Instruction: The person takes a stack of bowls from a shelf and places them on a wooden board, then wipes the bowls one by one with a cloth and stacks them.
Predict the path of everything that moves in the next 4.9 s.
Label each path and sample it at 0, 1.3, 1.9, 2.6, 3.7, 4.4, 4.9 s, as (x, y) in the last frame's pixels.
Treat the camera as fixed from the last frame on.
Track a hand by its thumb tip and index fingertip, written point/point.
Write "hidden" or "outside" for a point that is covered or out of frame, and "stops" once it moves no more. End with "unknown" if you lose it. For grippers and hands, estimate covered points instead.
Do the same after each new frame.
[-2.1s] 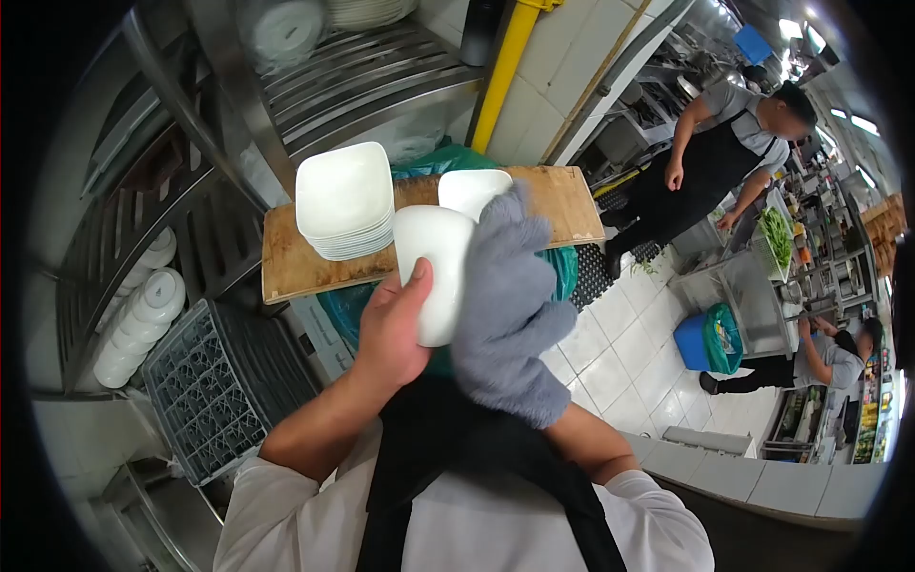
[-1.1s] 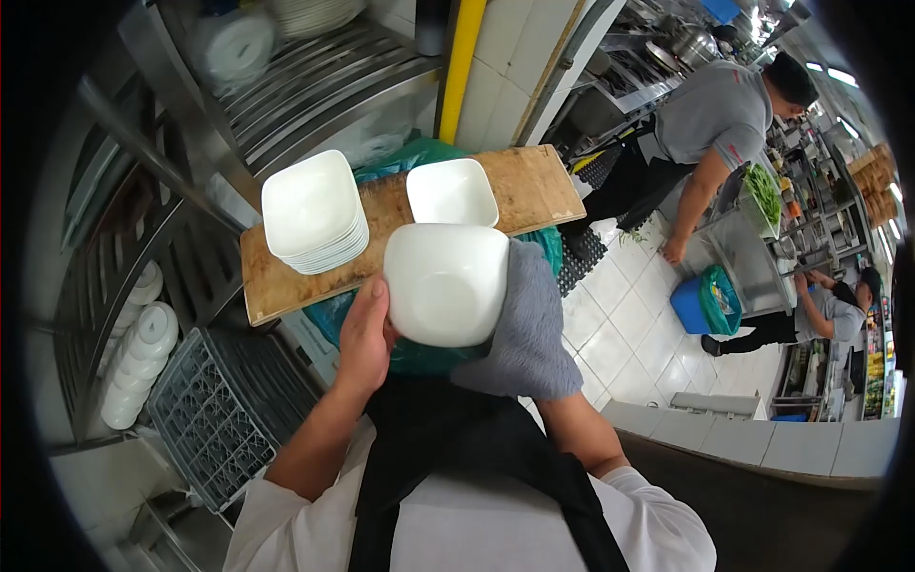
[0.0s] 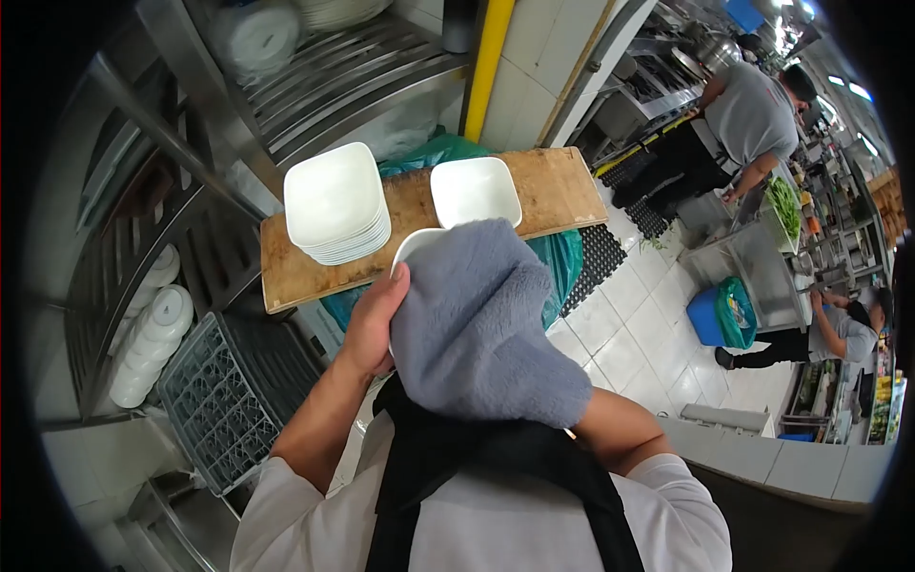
gray cloth: (483, 322) (603, 359) (616, 391) (628, 374) (609, 357) (557, 302) (573, 267)
white square bowl: (415, 255) (460, 203) (473, 195) (492, 187) stops
white square bowl: (333, 194) (333, 194) (333, 194) (339, 190) (373, 206) (466, 250) (501, 264)
left hand: (398, 266)/(433, 260) (435, 192)/(432, 180) (438, 197)/(429, 193) (336, 246)/(336, 223) (371, 245)/(381, 215) (410, 259)/(460, 233) (509, 322)/(518, 300)
right hand: (431, 332)/(432, 298) (562, 370)/(580, 364) (581, 406)/(593, 392) (588, 394)/(605, 349) (577, 356)/(598, 307) (481, 322)/(533, 192) (499, 288)/(535, 196)

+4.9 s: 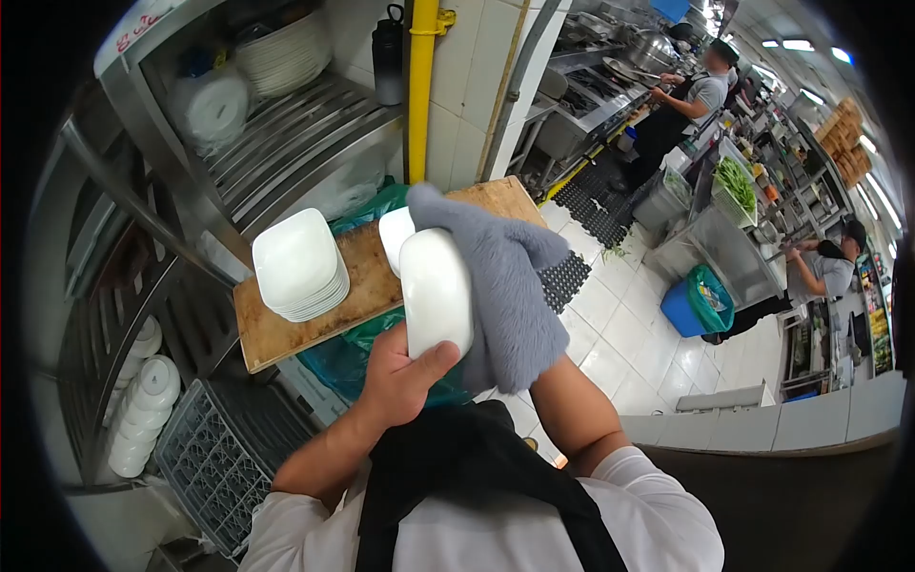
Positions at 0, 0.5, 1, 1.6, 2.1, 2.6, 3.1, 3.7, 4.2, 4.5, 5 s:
gray cloth: (503, 286) (524, 326) (501, 357) (458, 335) (509, 373) (543, 386) (532, 375) (562, 378) (550, 367) (550, 373) (557, 347)
white square bowl: (436, 296) (446, 294) (413, 305) (391, 314) (411, 277) (411, 238) (424, 234) stops
white square bowl: (295, 257) (295, 257) (295, 257) (295, 257) (295, 257) (295, 257) (295, 257) (295, 257) (314, 232) (310, 238) (489, 195)
left hand: (449, 345)/(459, 325) (386, 311)/(392, 300) (380, 303)/(415, 294) (394, 316)/(401, 291) (381, 269)/(386, 256) (383, 232)/(380, 232) (396, 250)/(387, 248) (304, 288)/(306, 265) (297, 311)/(299, 291) (306, 313)/(310, 289) (354, 313)/(362, 278)
right hand: (440, 318)/(457, 229) (477, 322)/(491, 262) (465, 378)/(446, 332) (430, 349)/(428, 324) (481, 385)/(483, 375) (508, 395)/(513, 393) (494, 390)/(498, 372) (519, 388)/(537, 358) (502, 392)/(514, 352) (507, 389)/(520, 347) (504, 365)/(521, 318)

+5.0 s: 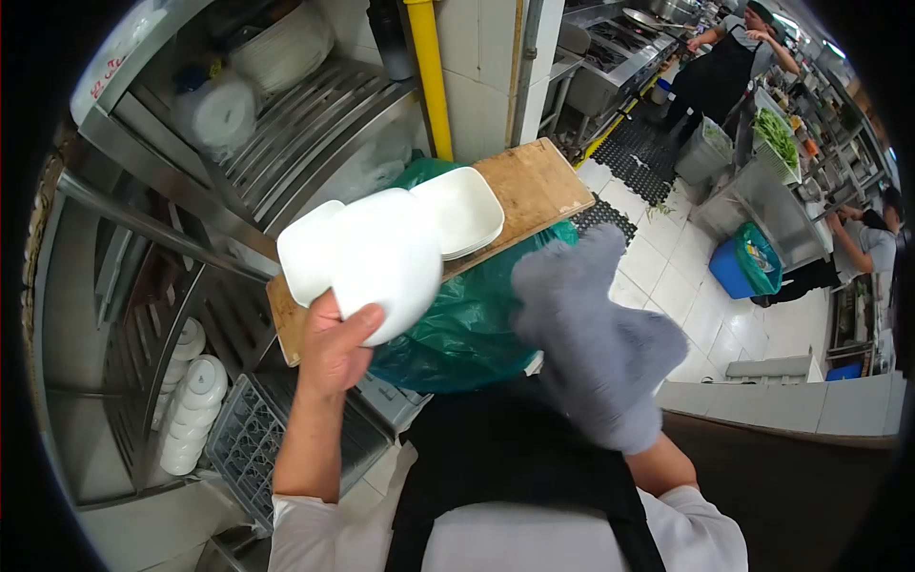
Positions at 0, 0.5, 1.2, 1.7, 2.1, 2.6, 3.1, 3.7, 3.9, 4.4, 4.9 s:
gray cloth: (598, 336) (556, 292) (548, 283) (554, 312) (543, 338) (499, 354) (515, 307) (582, 321) (568, 308) (566, 305) (561, 306)
white square bowl: (386, 266) (471, 310) (468, 286) (464, 283) (452, 298) (438, 295) (437, 295) (468, 291) (489, 300) (491, 309) (491, 308)
left hand: (375, 311)/(381, 272) (461, 371)/(477, 352) (449, 328)/(480, 299) (414, 304)/(451, 290) (415, 298)/(443, 281) (389, 292)/(412, 271) (416, 290)/(424, 260) (436, 289)/(436, 255) (494, 322)/(466, 262) (506, 341)/(470, 272) (507, 342)/(471, 272)
right hand: (541, 356)/(557, 305) (485, 294)/(493, 240) (489, 288)/(497, 222) (506, 324)/(510, 293) (506, 337)/(501, 312) (473, 346)/(458, 319) (487, 314)/(481, 294) (536, 315)/(547, 300) (530, 299)/(536, 264) (523, 286)/(530, 255) (520, 295)/(520, 261)

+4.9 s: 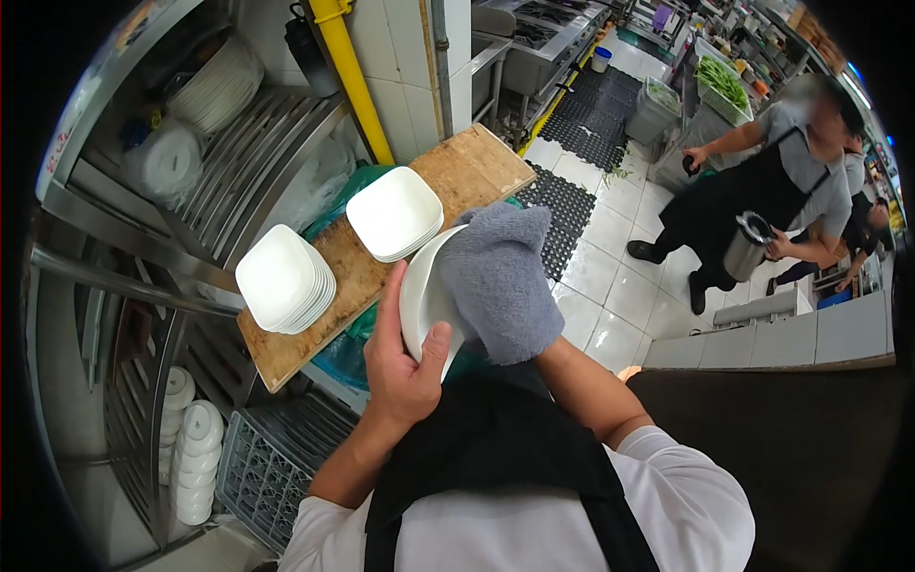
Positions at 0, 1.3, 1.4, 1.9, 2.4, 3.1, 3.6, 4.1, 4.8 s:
gray cloth: (503, 282) (522, 325) (515, 330) (522, 336) (514, 334) (495, 311) (521, 254) (549, 314) (543, 317)
white square bowl: (435, 297) (432, 331) (431, 344) (438, 349) (422, 344) (420, 345) (411, 333) (376, 220) (392, 208)
left hand: (445, 326)/(399, 265) (413, 301)/(402, 264) (426, 299)/(410, 280) (437, 302)/(418, 290) (361, 287)/(360, 269) (407, 373)/(405, 325) (385, 360)/(390, 327) (352, 225)/(348, 224) (376, 231)/(372, 245)
right hand: (460, 279)/(453, 246) (479, 339)/(480, 304) (473, 347)/(472, 311) (484, 355)/(472, 316) (473, 340)/(465, 307) (466, 322)/(461, 298) (495, 245)/(503, 211) (525, 295)/(531, 261) (517, 315)/(533, 278)

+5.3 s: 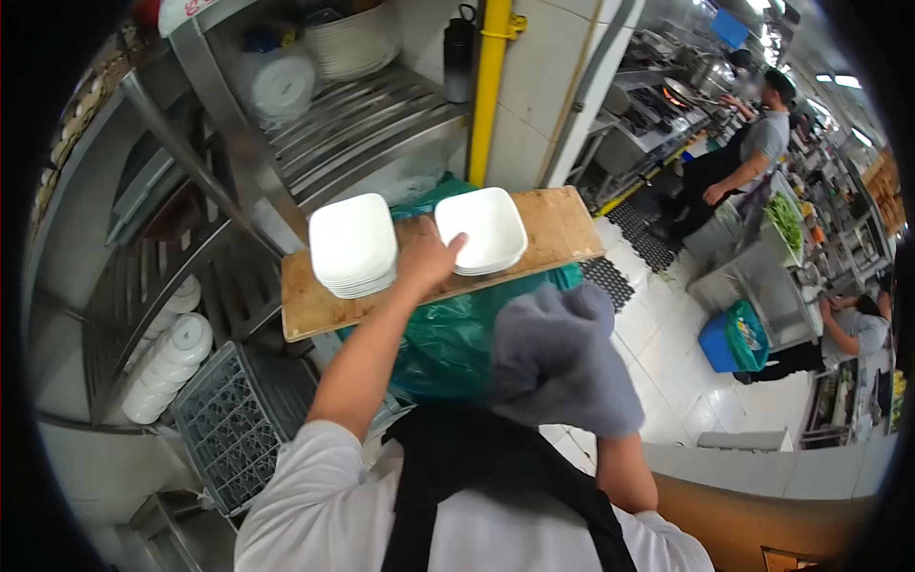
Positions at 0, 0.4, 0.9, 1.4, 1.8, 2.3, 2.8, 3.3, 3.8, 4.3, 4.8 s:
gray cloth: (565, 360) (615, 373) (604, 377) (619, 379) (623, 366) (534, 324) (536, 353) (558, 343) (544, 354) (520, 329) (512, 337)
white square bowl: (352, 237) (352, 237) (355, 235) (355, 235) (361, 235) (409, 259) (473, 291) (499, 314) (471, 302) (463, 308) (451, 304)
left hand: (453, 235)/(433, 234) (354, 290)/(355, 272) (345, 293)/(348, 280) (361, 299)/(361, 272) (369, 285)/(369, 270) (488, 388)/(501, 360) (465, 314)/(490, 296) (482, 359)/(498, 334) (441, 300)/(480, 298) (451, 299)/(474, 289) (452, 309)/(456, 288)
right hand: (545, 391)/(564, 342) (581, 401)/(580, 353) (566, 396)/(562, 346) (589, 392)/(614, 341) (625, 361)/(607, 336) (487, 352)/(484, 292) (468, 369)/(488, 290) (494, 326)/(521, 255) (499, 360)/(514, 314) (490, 346)/(503, 302) (467, 340)/(474, 303)

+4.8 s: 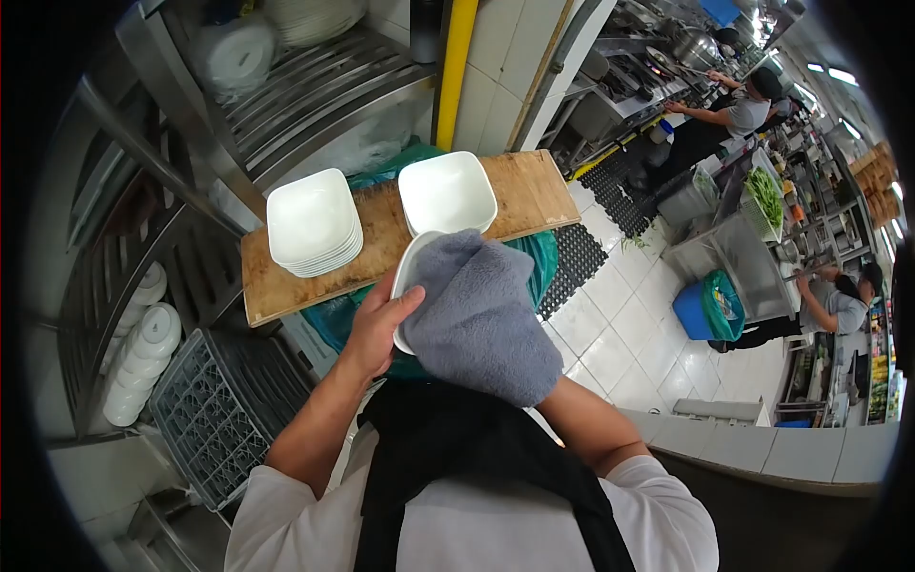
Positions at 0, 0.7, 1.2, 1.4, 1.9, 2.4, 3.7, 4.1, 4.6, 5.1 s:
gray cloth: (482, 317) (545, 373) (558, 379) (554, 379) (586, 369) (555, 359) (509, 296) (482, 313) (508, 321) (485, 350)
white square bowl: (415, 283) (429, 197) (445, 192) stops
white square bowl: (310, 216) (310, 216) (310, 216) (310, 216) (310, 216) (314, 214) (428, 309) (402, 251) (431, 295) (415, 285)
left hand: (416, 287)/(421, 262) (401, 194)/(401, 185) (414, 212)/(411, 201) (409, 211)/(406, 198) (329, 250)/(330, 223) (306, 275)/(310, 258) (419, 370)/(439, 335) (398, 299)/(428, 271) (390, 343)/(420, 305) (372, 284)/(421, 278)
right hand: (434, 321)/(440, 280) (512, 368)/(516, 362) (532, 374)/(534, 367) (520, 379)/(519, 369) (554, 381)/(553, 353) (535, 384)/(529, 329) (442, 275)/(454, 228) (423, 351)/(426, 302) (456, 289)/(472, 238) (443, 350)/(436, 318)

